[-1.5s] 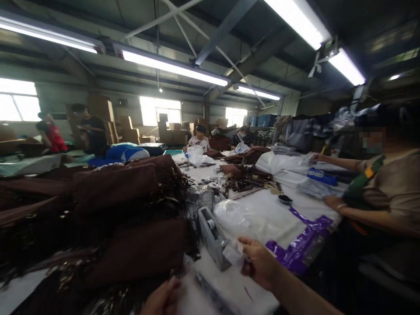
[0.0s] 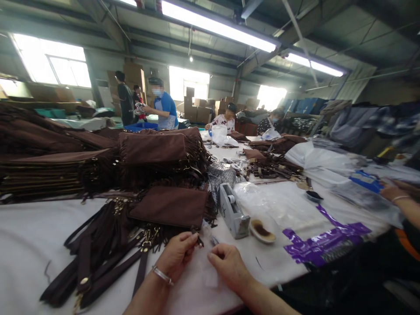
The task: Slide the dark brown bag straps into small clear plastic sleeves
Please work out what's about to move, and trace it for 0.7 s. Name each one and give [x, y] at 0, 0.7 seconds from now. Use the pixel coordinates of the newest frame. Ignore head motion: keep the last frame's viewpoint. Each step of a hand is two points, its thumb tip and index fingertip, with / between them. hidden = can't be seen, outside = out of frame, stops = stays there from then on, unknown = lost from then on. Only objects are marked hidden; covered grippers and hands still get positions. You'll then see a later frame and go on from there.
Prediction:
right hand: [211, 256]/[210, 262] [205, 248]/[207, 258]

